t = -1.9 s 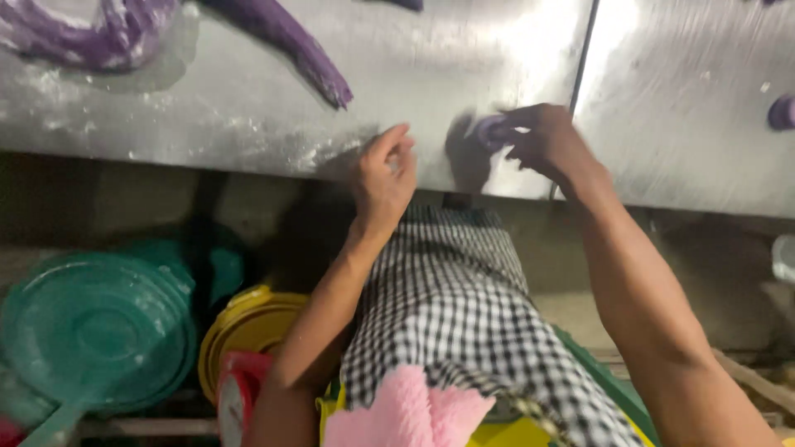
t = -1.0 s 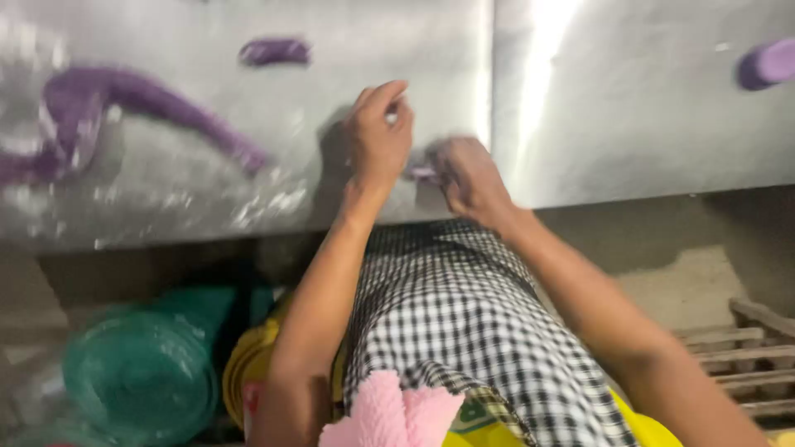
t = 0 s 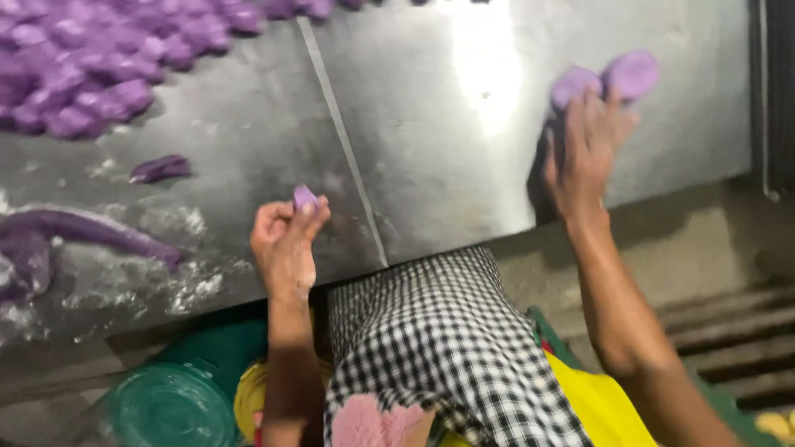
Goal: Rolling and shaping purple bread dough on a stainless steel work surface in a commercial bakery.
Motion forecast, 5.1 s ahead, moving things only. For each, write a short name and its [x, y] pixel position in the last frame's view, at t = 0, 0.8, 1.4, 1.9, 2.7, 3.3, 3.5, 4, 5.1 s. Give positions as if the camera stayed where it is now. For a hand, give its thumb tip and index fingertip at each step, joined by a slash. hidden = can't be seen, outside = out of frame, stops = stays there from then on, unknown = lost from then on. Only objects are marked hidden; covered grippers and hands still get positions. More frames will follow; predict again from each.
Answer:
light purple dough piece: [304, 199] [151, 396] [182, 329] [303, 284] [258, 296] [279, 251] [262, 251] hidden [580, 201]
long dark purple dough rope: [43, 225] [72, 260] [83, 210] stops
left hand: [309, 205]/[296, 202] [158, 394]/[154, 382] [192, 344]/[186, 313] [308, 285]/[298, 264] [265, 301]/[255, 292] [219, 317]/[212, 284] [211, 313]/[207, 288] [216, 321]/[215, 302] [321, 118]/[311, 108]
right hand: [557, 143]/[583, 100] [131, 280]/[118, 270] [197, 343]/[195, 326] [312, 289]/[307, 275] [279, 292]/[257, 285] [293, 255]/[286, 249] [274, 254]/[265, 251] [282, 200]/[283, 163] [567, 219]/[572, 194]

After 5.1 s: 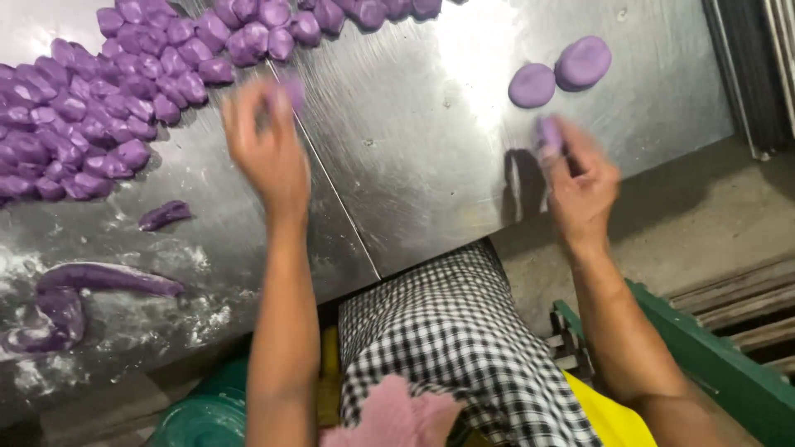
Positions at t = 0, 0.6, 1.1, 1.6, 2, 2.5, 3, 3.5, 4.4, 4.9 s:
light purple dough piece: [549, 134] hidden hidden hidden [622, 6] stops
light purple dough piece: [287, 96] [197, 367] outside [97, 428] [198, 353] [331, 266] [353, 262] [280, 305] [243, 281] [289, 266]
short dark purple filling piece: [164, 215] [164, 215] [221, 163] [277, 159] [366, 182] [384, 148] stops
left hand: [281, 94]/[270, 86] [281, 298]/[266, 283] [231, 405]/[224, 394] [220, 310]/[229, 308] [291, 264]/[303, 253] [400, 222]/[385, 193] [380, 223]/[369, 213] [349, 246]/[332, 228] [279, 280]/[269, 254] [260, 297]/[256, 279]
right hand: [541, 156]/[543, 131] [390, 197]/[380, 189] [208, 199]/[185, 187] [253, 203]/[254, 188] [328, 210]/[324, 199] [395, 200]/[393, 164] [392, 221]/[379, 206] [364, 238]/[337, 227] [320, 226]/[328, 224] [282, 210]/[285, 161]

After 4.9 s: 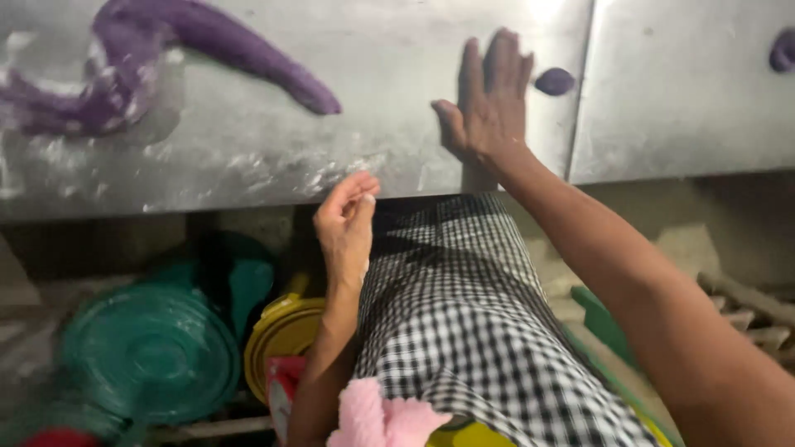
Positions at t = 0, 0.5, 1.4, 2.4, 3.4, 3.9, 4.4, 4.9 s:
light purple dough piece: [494, 150] [508, 167] outside hidden hidden outside stops
light purple dough piece: hidden hidden [699, 19] [388, 231] [296, 248] [433, 175] [594, 180] [591, 177]
short dark purple filling piece: [554, 82] [554, 82] [554, 82] [517, 110] [478, 150] [457, 172] hidden hidden
long dark purple dough rope: [139, 22] [139, 22] [139, 22] [139, 22] [138, 39] [149, 44] stops
left hand: [371, 200]/[368, 176] [571, 43]/[579, 20] [704, 26]/[695, 10] [385, 234]/[378, 215] [291, 255]/[288, 239] [424, 188]/[425, 167] [591, 183]/[589, 156] [592, 179]/[584, 159]
right hand: [443, 103]/[478, 45] [557, 177]/[553, 153] outside [521, 128]/[533, 113] [336, 149]/[319, 129] [480, 217]/[468, 182] [615, 187]/[606, 173] [616, 171]/[609, 155]

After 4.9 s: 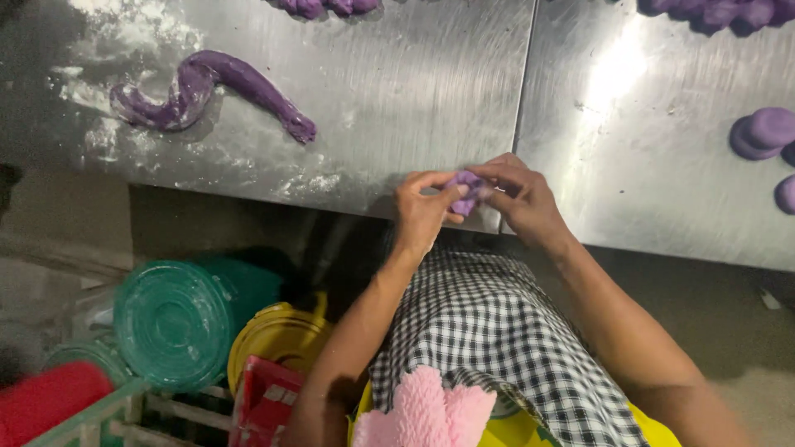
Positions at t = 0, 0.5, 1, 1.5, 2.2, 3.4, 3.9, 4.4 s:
light purple dough piece: [466, 192] [413, 185] [427, 172] [436, 173] [675, 205] hidden hidden hidden
light purple dough piece: hidden hidden hidden hidden hidden hidden [250, 237] [240, 220]
long dark purple dough rope: [202, 70] [202, 70] [202, 70] [202, 70] [202, 70] [202, 70] [202, 70] [218, 75]
left hand: [469, 195]/[467, 178] [409, 193]/[411, 174] [358, 193]/[377, 144] [323, 197]/[333, 171] [434, 182]/[439, 166] [432, 192]/[429, 172] [255, 235]/[260, 219] [242, 218]/[242, 208]
right hand: [483, 188]/[478, 173] [416, 185]/[415, 168] [431, 177]/[423, 167] [425, 136]/[451, 109] [676, 219]/[688, 196] unknown

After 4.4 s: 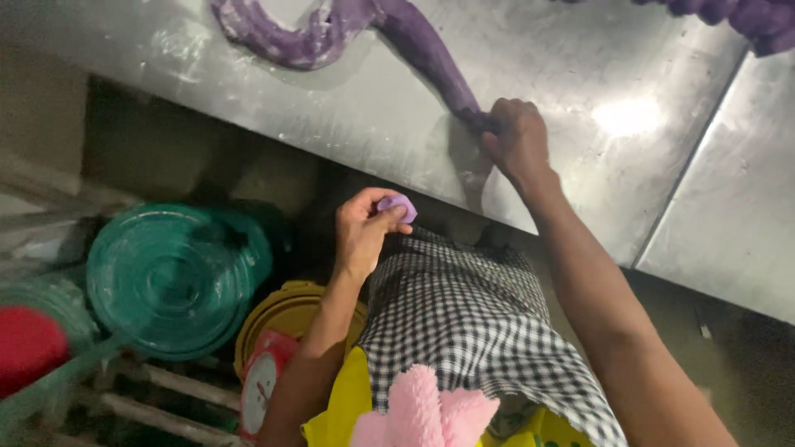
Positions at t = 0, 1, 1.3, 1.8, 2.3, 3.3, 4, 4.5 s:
light purple dough piece: [396, 209] [386, 224] [342, 209] [518, 171] [639, 217] [593, 194] [653, 180] [703, 169]
long dark purple dough rope: [360, 12] [345, 0] [350, 12] [356, 9] stops
small dark purple filling lump: hidden hidden hidden [550, 183] [660, 215] hidden hidden hidden
left hand: [402, 207]/[399, 194] [378, 229]/[380, 219] [328, 207]/[335, 199] [525, 197]/[529, 155] [648, 226]/[656, 201] [580, 199]/[595, 172] [599, 207]/[627, 163] [564, 161]/[573, 131]
right hand: [492, 135]/[499, 119] [474, 111]/[475, 105] [457, 123]/[457, 107] [555, 199]/[557, 163] [676, 226]/[664, 211] [614, 203]/[616, 183] [602, 199]/[617, 185] [722, 155]/[716, 148]

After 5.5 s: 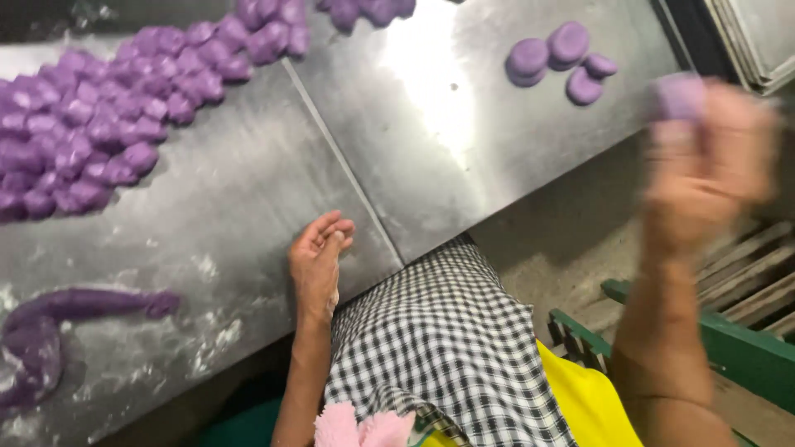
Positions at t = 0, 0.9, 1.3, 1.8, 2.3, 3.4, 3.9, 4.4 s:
light purple dough piece: [678, 98] [619, 58] [587, 81] [586, 86] [586, 86] hidden hidden hidden
light purple dough piece: hidden hidden hidden hidden [379, 57] outside [222, 330] [220, 393]
long dark purple dough rope: [37, 317] [37, 317] [37, 317] [37, 317] [37, 317] outside [13, 335] [13, 335]
small dark purple filling lump: hidden hidden hidden hidden hidden hidden [247, 318] [184, 318]
left hand: [338, 235]/[335, 217] [347, 215]/[344, 201] [351, 213]/[348, 198] [335, 225]/[332, 211] [292, 275]/[290, 259] outside [218, 352]/[224, 328] [218, 409]/[216, 383]
right hand: [631, 128]/[637, 112] [605, 71]/[616, 49] [569, 112]/[580, 75] outside [382, 43]/[396, 48] [129, 338]/[112, 328] [237, 317]/[242, 310] [183, 320]/[180, 312]

